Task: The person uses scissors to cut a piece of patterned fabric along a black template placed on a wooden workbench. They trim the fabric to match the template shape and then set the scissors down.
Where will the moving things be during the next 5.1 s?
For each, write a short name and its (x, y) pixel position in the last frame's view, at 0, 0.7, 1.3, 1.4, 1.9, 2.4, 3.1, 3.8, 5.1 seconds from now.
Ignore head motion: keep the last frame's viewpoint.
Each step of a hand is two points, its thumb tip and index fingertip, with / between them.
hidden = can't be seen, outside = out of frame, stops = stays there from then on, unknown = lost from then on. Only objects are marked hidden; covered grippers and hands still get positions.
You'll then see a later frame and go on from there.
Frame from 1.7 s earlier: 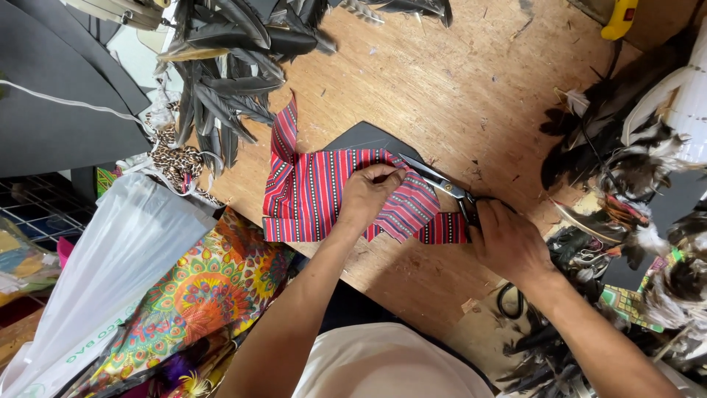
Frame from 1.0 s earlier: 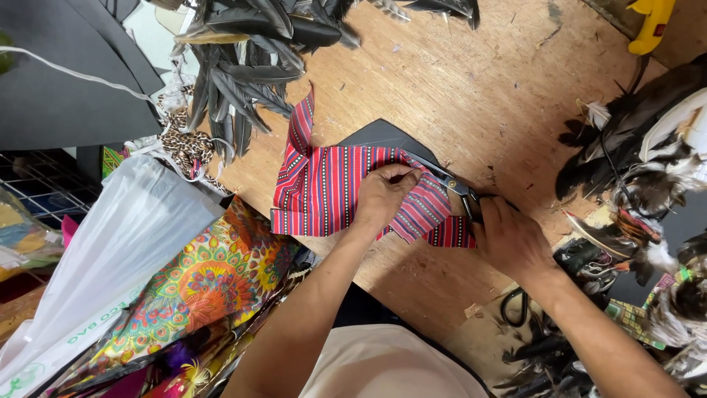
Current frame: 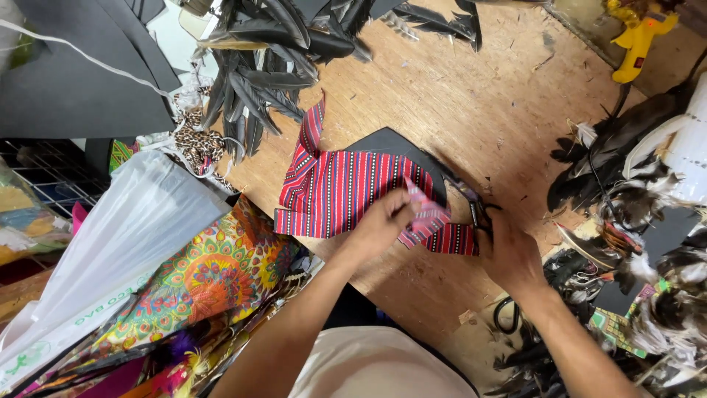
large black-handled scissors: (468, 196) (460, 217) (466, 218) (470, 221) (448, 264) (484, 296) (465, 291) (471, 254) (451, 254)
red striped fabric on black template: (365, 188) (365, 188) (365, 188) (365, 188) (409, 217) (462, 265) (430, 217) (425, 210) (419, 212)
small red striped fabric scrap: (424, 216) (208, 129) hidden hidden hidden hidden hidden hidden hidden
left hand: (419, 210)/(419, 215) (190, 160)/(195, 168) (316, 288)/(311, 289) (342, 243)/(336, 238) (390, 203)/(365, 211) (425, 196)/(449, 173) (461, 166)/(488, 179) (455, 188)/(462, 186) (464, 187)/(466, 189)
right hand: (478, 231)/(487, 211) (470, 251)/(483, 230) (472, 254)/(488, 233) (473, 258)/(492, 236) (450, 303)/(455, 288) (459, 328)/(471, 321) (458, 334)/(477, 314) (458, 292)/(484, 278) (429, 288)/(451, 279)

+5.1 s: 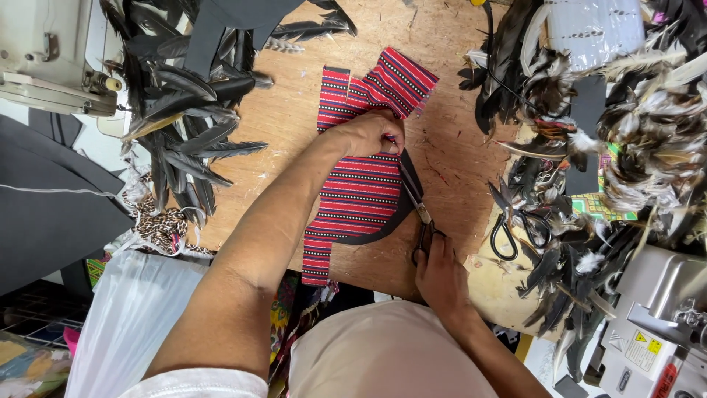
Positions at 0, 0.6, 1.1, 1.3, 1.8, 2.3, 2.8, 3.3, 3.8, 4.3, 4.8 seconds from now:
large black-handled scissors: (423, 213) (422, 212) (418, 206) (418, 206) (417, 210) (418, 208) (418, 207) (418, 204) (422, 194) (425, 191) (423, 176)
left hand: (401, 150)/(404, 151) (400, 152)/(404, 150) (404, 152)/(409, 149) (405, 152)/(412, 149) (406, 146)/(412, 144) (406, 147)/(411, 145) (394, 157)/(404, 145) (403, 145)/(404, 143) (403, 148)/(407, 145) (380, 139)/(400, 127) (381, 129)/(402, 129)
right hand: (420, 253)/(435, 235) (418, 252)/(435, 234) (413, 243)/(429, 228) (414, 242)/(429, 228) (409, 246)/(428, 231) (411, 244)/(425, 232) (413, 245)/(425, 231) (409, 241)/(427, 226) (419, 232)/(431, 220) (430, 230)/(442, 218) (429, 214)/(442, 197)

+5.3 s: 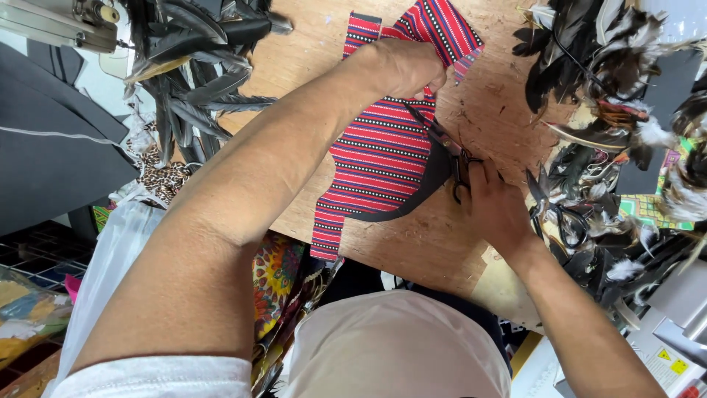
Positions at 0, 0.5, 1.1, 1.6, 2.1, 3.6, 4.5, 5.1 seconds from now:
large black-handled scissors: (452, 146) (443, 133) (450, 127) (446, 123) (447, 119) (440, 129) (443, 135) (429, 129)
larger red striped fabric scrap: (444, 33) (441, 34) (391, 57) (359, 102) (364, 113) (315, 119) stops
left hand: (415, 94)/(431, 90) (430, 87)/(415, 79) (375, 103)/(394, 99) (367, 135)/(379, 121) (368, 139)/(376, 121) (363, 121)/(371, 113) (366, 114)/(358, 97) (358, 125)/(369, 108)
right hand: (462, 190)/(473, 177) (456, 177)/(471, 156) (467, 166)/(476, 144) (469, 164)/(476, 141) (474, 152)/(479, 134) (463, 167)/(471, 146) (464, 173)/(471, 150) (448, 166)/(455, 145)

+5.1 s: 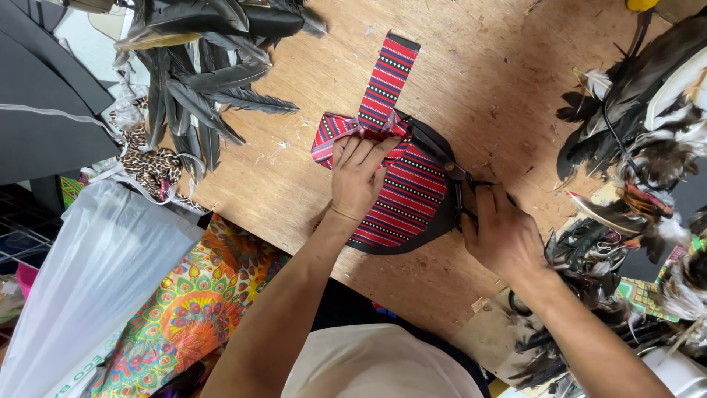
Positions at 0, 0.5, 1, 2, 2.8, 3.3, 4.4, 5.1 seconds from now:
large black-handled scissors: (455, 171) (453, 171) (449, 166) (448, 166) (424, 172) (417, 172) (422, 163) (449, 193)
larger red striped fabric scrap: (334, 137) (332, 137) (331, 134) (349, 118) (375, 107) (380, 98) (380, 96) (366, 81)
left hand: (383, 154)/(400, 140) (374, 148)/(385, 131) (369, 143)/(378, 128) (362, 114)/(364, 104) (371, 102)/(382, 92) (376, 84)/(391, 76) (389, 71)/(399, 73) (370, 48)/(385, 34)
right hand: (466, 215)/(479, 196) (464, 216)/(476, 198) (458, 212)/(472, 193) (459, 210)/(472, 191) (424, 223)/(438, 210) (409, 221)/(427, 214) (416, 214)/(430, 206) (435, 241)/(451, 222)

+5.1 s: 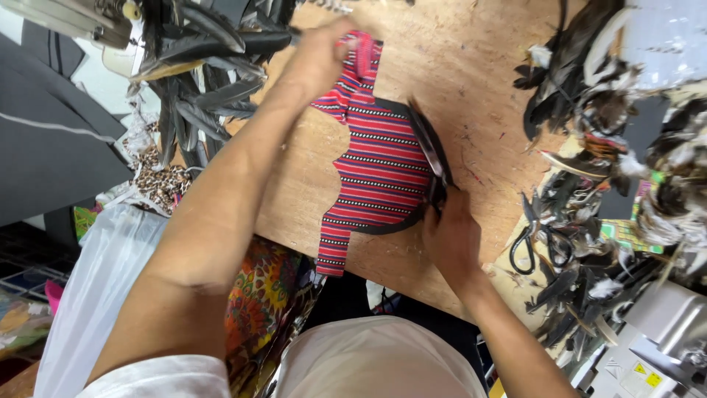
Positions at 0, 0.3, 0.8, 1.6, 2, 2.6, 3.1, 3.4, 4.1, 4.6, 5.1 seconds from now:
large black-handled scissors: (436, 169) (501, 226) (503, 236) stops
red striped fabric on black template: (384, 161) (384, 161) (384, 161) (384, 161) (384, 161) (384, 161) (396, 165) (349, 142) (367, 184) (357, 157) (357, 156)
larger red striped fabric scrap: (349, 75) (290, 104) (408, 122) (372, 287) (344, 303) hidden hidden hidden hidden hidden hidden
left hand: (348, 47)/(359, 34) (290, 70)/(295, 63) (407, 114)/(407, 108) (360, 331)/(363, 328) (343, 344)/(347, 344) (361, 253)/(355, 268) (376, 192)/(351, 179) (354, 203)/(351, 195) (353, 236)/(346, 218) (352, 211)/(345, 184) (370, 238)/(369, 218)
right hand: (432, 209)/(442, 190) (497, 262)/(503, 259) (472, 273)/(496, 249) (462, 312)/(461, 317) (456, 312)/(456, 306) (490, 316)/(492, 311) (485, 305)/(487, 300) (479, 299)/(480, 295) (494, 304)/(491, 294) (474, 301)/(478, 293) (463, 309)/(458, 273)

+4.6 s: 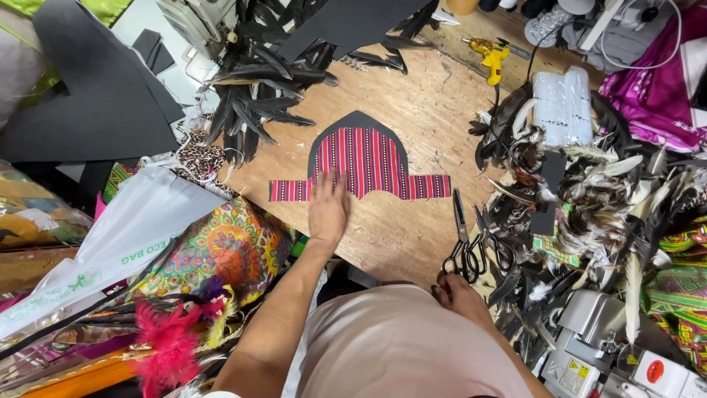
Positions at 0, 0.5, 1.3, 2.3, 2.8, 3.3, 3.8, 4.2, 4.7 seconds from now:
left hand: (349, 196)/(347, 175) (360, 216)/(361, 204) (283, 377)/(277, 339) (286, 374)/(298, 363) (296, 360)/(308, 347) (291, 371)/(302, 357) (289, 368)/(303, 358) (296, 373)/(299, 367) (293, 376)/(302, 357)
right hand: (438, 289)/(441, 286) (428, 300)/(426, 264) (423, 300)/(418, 271) (417, 301)/(416, 273) (418, 297)/(417, 271) (415, 302)/(416, 273) (411, 301)/(415, 274) stops

